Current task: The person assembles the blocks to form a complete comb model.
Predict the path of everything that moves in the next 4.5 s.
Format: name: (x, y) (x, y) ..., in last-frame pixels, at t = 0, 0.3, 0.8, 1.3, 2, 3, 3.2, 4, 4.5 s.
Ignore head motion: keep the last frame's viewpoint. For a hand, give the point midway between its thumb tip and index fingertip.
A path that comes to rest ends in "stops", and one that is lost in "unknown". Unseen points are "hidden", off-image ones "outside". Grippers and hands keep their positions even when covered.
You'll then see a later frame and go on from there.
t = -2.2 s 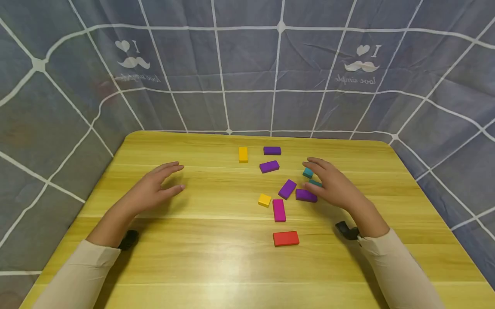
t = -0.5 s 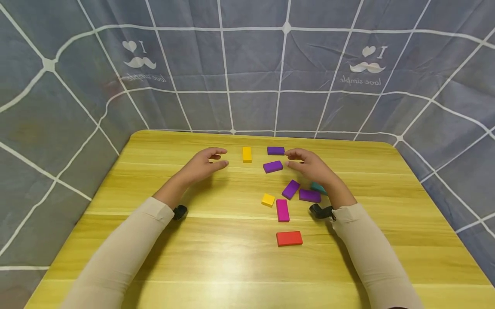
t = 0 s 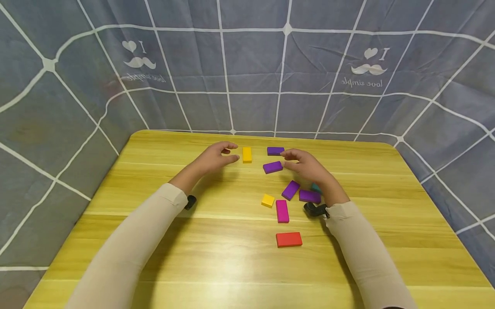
right hand: (279, 160) (277, 158) (274, 159) (275, 162) (274, 163) (269, 161) (269, 162) (268, 165) (268, 166)

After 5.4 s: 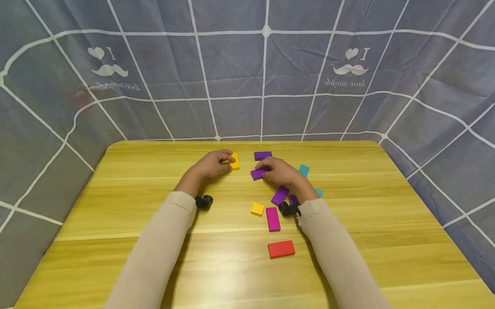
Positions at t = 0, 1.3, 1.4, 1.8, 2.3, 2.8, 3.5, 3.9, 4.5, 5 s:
purple rectangular block: (260, 173) (258, 176) (258, 176) (255, 179) (251, 180) (250, 181) (248, 182) (245, 182) (241, 181) (238, 179)
magenta rectangular block: (273, 219) (273, 219) (273, 219) (272, 222) (271, 223) (272, 225) (272, 225) (271, 225) (269, 228) (267, 229)
right hand: (257, 173) (255, 176) (255, 176) (251, 179) (248, 180) (247, 178) (247, 182) (244, 182) (238, 183) (236, 179)

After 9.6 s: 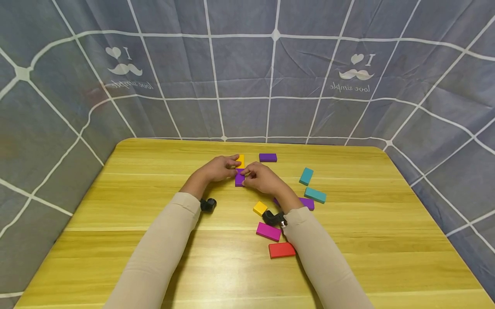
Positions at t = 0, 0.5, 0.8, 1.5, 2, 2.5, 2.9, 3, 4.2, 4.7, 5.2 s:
purple rectangular block: (277, 202) (277, 202) (277, 202) (277, 202) (277, 202) (277, 202) (283, 198) (283, 198) (276, 195) (273, 193) (271, 192)
right hand: (241, 180) (241, 180) (241, 180) (251, 171) (274, 180) (288, 194) (286, 199) (286, 199) (275, 196) (272, 195) (270, 193)

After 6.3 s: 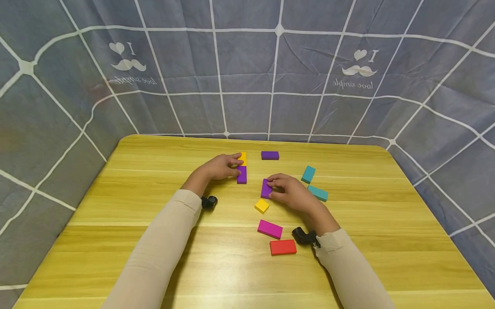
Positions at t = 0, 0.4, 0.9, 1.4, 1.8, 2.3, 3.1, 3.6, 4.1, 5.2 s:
purple rectangular block: (267, 188) (264, 188) (261, 188) (259, 188) (256, 190) (252, 191) (249, 192) (246, 192) (243, 192) (242, 190)
right hand: (265, 190) (262, 191) (259, 191) (256, 190) (253, 191) (250, 193) (247, 195) (244, 195) (242, 195) (240, 193)

